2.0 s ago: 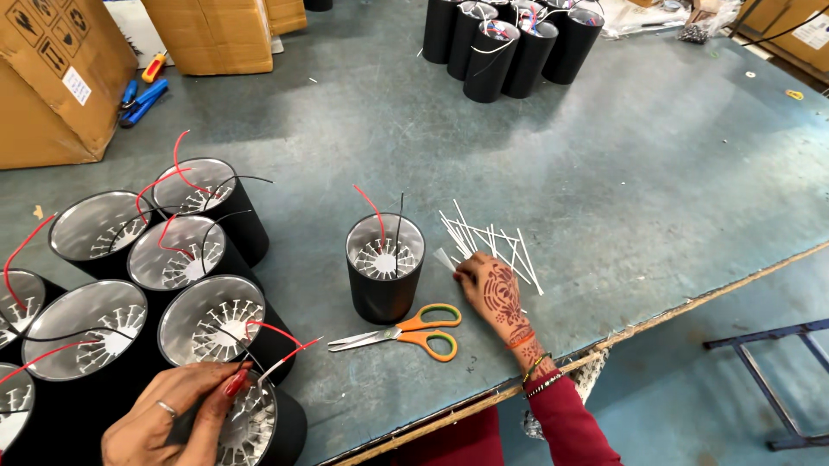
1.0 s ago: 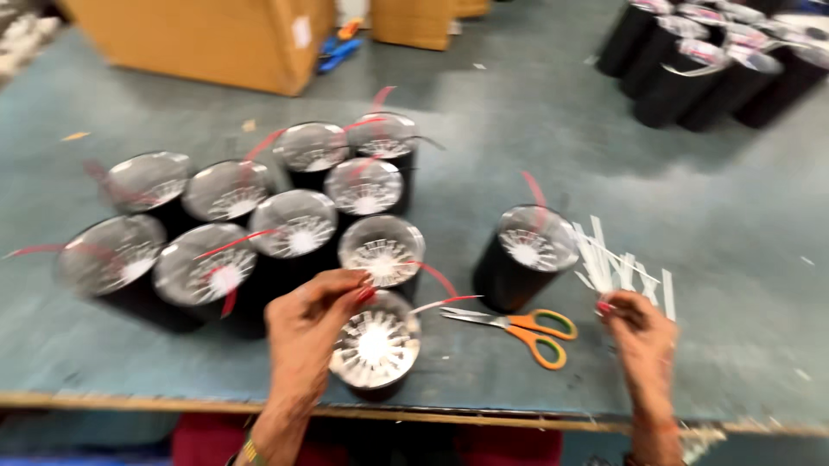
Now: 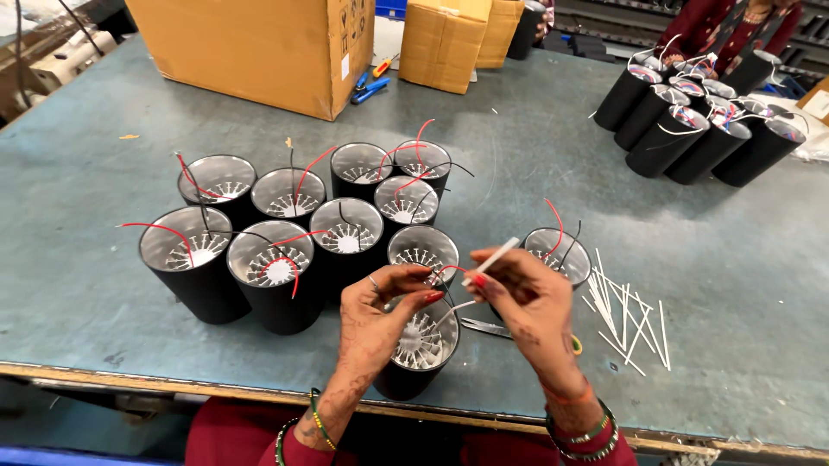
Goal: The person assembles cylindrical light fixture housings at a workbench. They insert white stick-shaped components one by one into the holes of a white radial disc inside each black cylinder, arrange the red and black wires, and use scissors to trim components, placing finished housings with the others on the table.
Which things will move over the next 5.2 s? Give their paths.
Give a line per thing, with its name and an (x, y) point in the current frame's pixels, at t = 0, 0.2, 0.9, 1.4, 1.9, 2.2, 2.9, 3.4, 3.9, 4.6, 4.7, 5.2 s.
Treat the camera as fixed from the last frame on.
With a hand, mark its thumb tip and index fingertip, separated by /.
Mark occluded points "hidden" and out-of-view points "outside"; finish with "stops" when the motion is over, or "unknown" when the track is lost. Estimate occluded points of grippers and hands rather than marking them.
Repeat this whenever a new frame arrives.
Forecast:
thin white sleeve stick: (491, 260) (478, 251) (478, 252) (480, 261) (489, 262) (485, 265) (475, 272) (484, 266) (484, 270) (483, 272) (476, 283) (465, 307)
left hand: (428, 296)/(426, 273) (436, 295)/(424, 266) (443, 296)/(427, 263) (441, 292)/(421, 267) (443, 301)/(437, 280) (441, 306)/(445, 298) (427, 313)/(430, 304) (438, 313)/(439, 303) (437, 313)/(449, 304) (445, 312)/(451, 302) stops
right hand: (485, 280)/(479, 260) (466, 267)/(460, 255) (468, 269)/(460, 270) (466, 282)/(463, 278) (475, 273)/(466, 269) (468, 279)/(466, 280) (466, 284)/(455, 279) (467, 279)/(461, 282) (471, 291)/(461, 295) (480, 287)/(511, 278) (498, 305)/(480, 298) (489, 312)/(471, 299)

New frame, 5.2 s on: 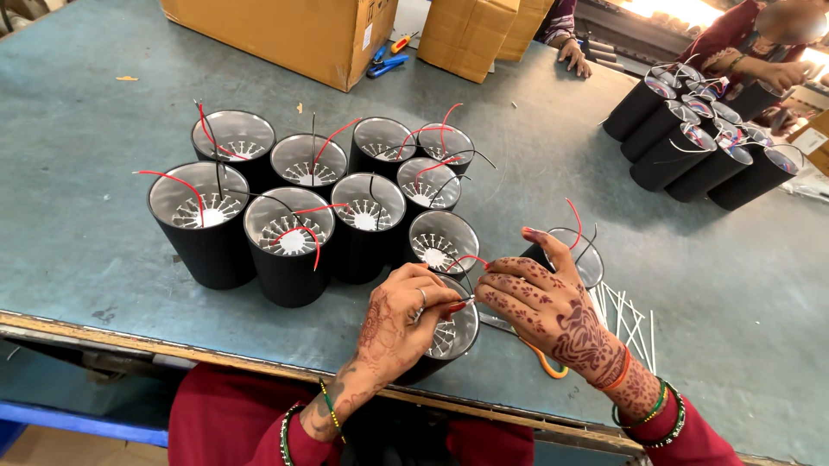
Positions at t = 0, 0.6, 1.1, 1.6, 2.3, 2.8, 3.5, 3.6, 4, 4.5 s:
thin white sleeve stick: (471, 298) (470, 303) (466, 304) (466, 304) (471, 301) (463, 304) (450, 308) stops
left hand: (451, 306)/(457, 297) (453, 319)/(453, 299) (450, 314)/(455, 308) (452, 313)/(457, 303) (445, 308)/(453, 303) (441, 314)/(448, 305) (444, 315)/(443, 310) (443, 315)/(443, 312) (442, 318)/(440, 301) (437, 317)/(443, 309)
right hand: (494, 305)/(479, 290) (487, 303)/(479, 287) (497, 301)/(471, 290) (489, 305)/(474, 298) (477, 309)/(470, 286) (483, 307)/(462, 299) (477, 314)/(461, 301) (479, 314)/(458, 300) (473, 306)/(454, 293) (480, 312)/(464, 298)

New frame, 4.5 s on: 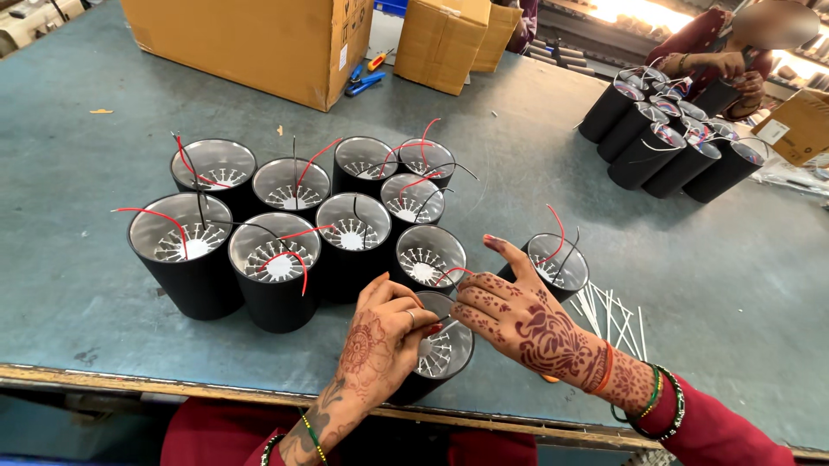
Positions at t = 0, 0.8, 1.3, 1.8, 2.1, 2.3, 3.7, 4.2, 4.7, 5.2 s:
left hand: (430, 330)/(435, 322) (436, 333)/(438, 321) (428, 336)/(434, 330) (423, 335)/(435, 328) (428, 335)/(437, 328) (424, 334)/(436, 326) (451, 289)/(452, 286) (454, 246)/(458, 252) (463, 262)/(465, 267) (436, 334)/(443, 326)
right hand: (473, 322)/(456, 309) (467, 320)/(459, 310) (471, 320)/(456, 309) (473, 314)/(452, 309) (472, 323)/(454, 310) (470, 323)/(451, 313) (454, 274)/(443, 263) unknown

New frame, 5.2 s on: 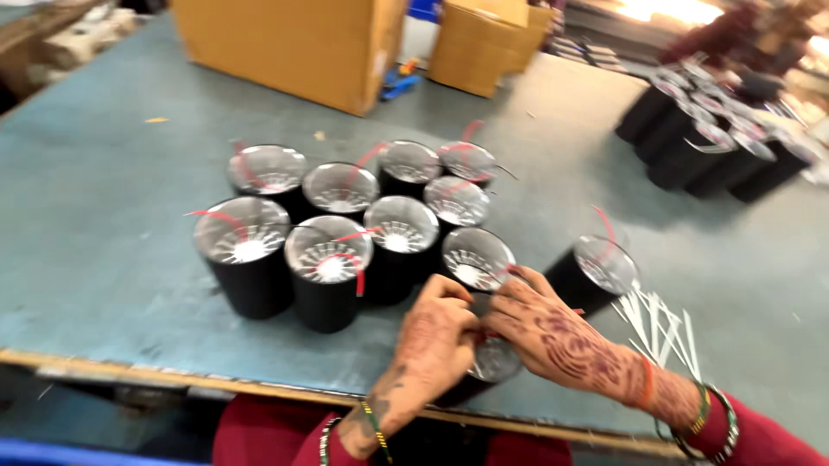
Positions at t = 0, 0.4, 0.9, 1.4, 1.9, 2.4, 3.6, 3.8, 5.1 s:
black cylindrical light housing: (488, 366) (488, 366) (488, 366) (488, 366) (488, 366) (488, 366) (462, 375) (474, 353) (517, 172)
thin white sleeve stick: hidden hidden hidden (484, 323) hidden hidden (422, 356) (431, 330) (499, 148)
left hand: (474, 337)/(481, 330) (461, 350)/(470, 336) (447, 353)/(452, 348) (452, 348)/(457, 341) (445, 351)/(447, 320) (457, 344)/(455, 335) (465, 412)/(434, 338) (483, 389)/(452, 325) (542, 193)/(478, 155)
right hand: (516, 339)/(490, 327) (501, 336)/(484, 325) (481, 345)/(467, 332) (537, 313)/(508, 289) (493, 331)/(477, 315) (508, 339)/(483, 323) (583, 351)/(586, 341) (580, 351)/(583, 342) (568, 352)/(568, 345)

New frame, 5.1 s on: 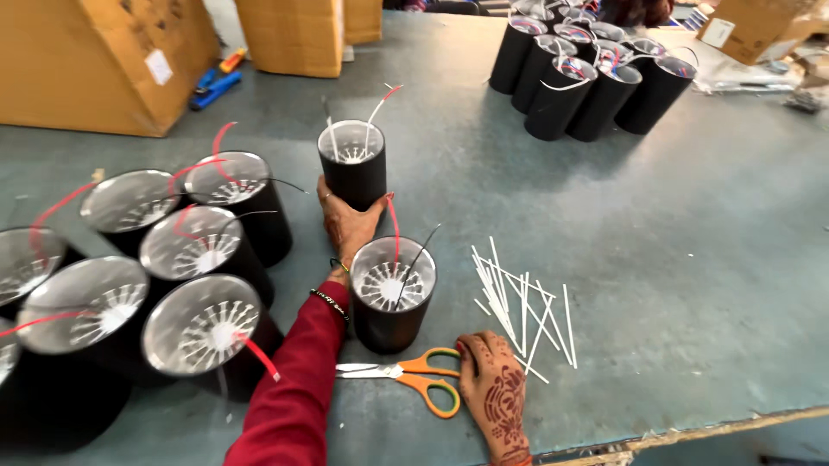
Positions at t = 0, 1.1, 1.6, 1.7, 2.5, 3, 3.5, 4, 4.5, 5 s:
black cylindrical light housing: (354, 164) (378, 75) stops
black cylindrical light housing: (390, 294) (390, 294) (390, 294) (390, 294) (390, 294) (390, 294) (390, 294) (390, 294) (385, 301) (355, 353)
long thin white sleeve stick: hidden hidden hidden hidden hidden (519, 273) (511, 275) (499, 265) (570, 224) (450, 261)
left hand: (398, 180)/(314, 152) (368, 265)/(359, 240) (383, 337)/(382, 304) (386, 340)/(385, 312) (376, 344)/(382, 326) (369, 347)/(374, 331) (357, 358)/(358, 328) (398, 332)/(327, 248) (399, 315)/(321, 236) (368, 319)/(318, 258)
right hand: (463, 348)/(463, 340) (479, 332)/(477, 329) (539, 313)/(533, 304) (524, 316)/(515, 310) (518, 292)/(512, 291) (542, 276)/(536, 269) (522, 281)/(532, 286) (514, 287)/(516, 284) (556, 258)/(560, 255) (503, 279)/(500, 270)

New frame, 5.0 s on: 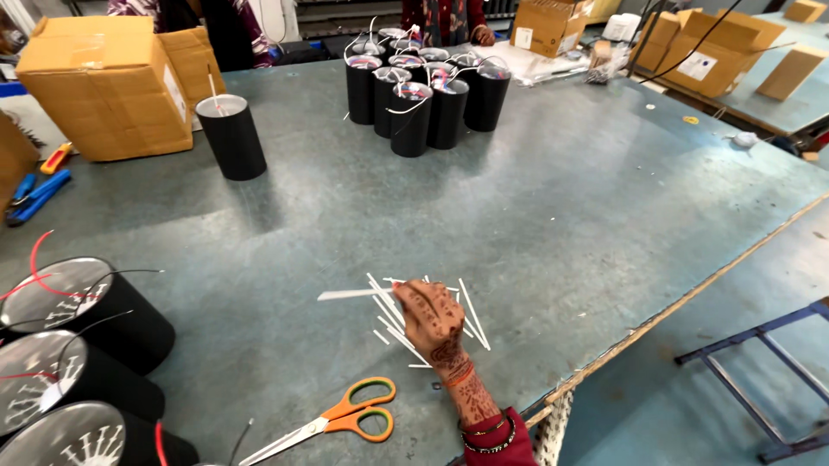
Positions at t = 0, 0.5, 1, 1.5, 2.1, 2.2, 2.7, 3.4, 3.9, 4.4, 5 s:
black cylindrical light housing: (261, 423) outside outside stops
long thin white sleeve stick: (358, 294) (520, 234) (424, 262) (556, 221) (469, 334) (449, 333) (471, 411) outside (510, 283) (460, 289) (430, 297)
left hand: (288, 383)/(210, 340) outside (279, 396)/(269, 385) (318, 401)/(331, 379) (347, 408)/(355, 389) (349, 407)/(356, 392) (356, 410)/(360, 399) (334, 438)/(342, 420) (344, 426)/(350, 410) (350, 417)/(356, 398) (352, 418)/(363, 395)
right hand: (412, 293)/(406, 286) (490, 255)/(493, 250) (414, 281)/(412, 274) (517, 264)/(506, 255) (418, 370)/(410, 355) (401, 387)/(392, 369) (465, 427)/(449, 420) outside (540, 332)/(510, 316) (454, 341)/(436, 331) (402, 339)/(388, 327)

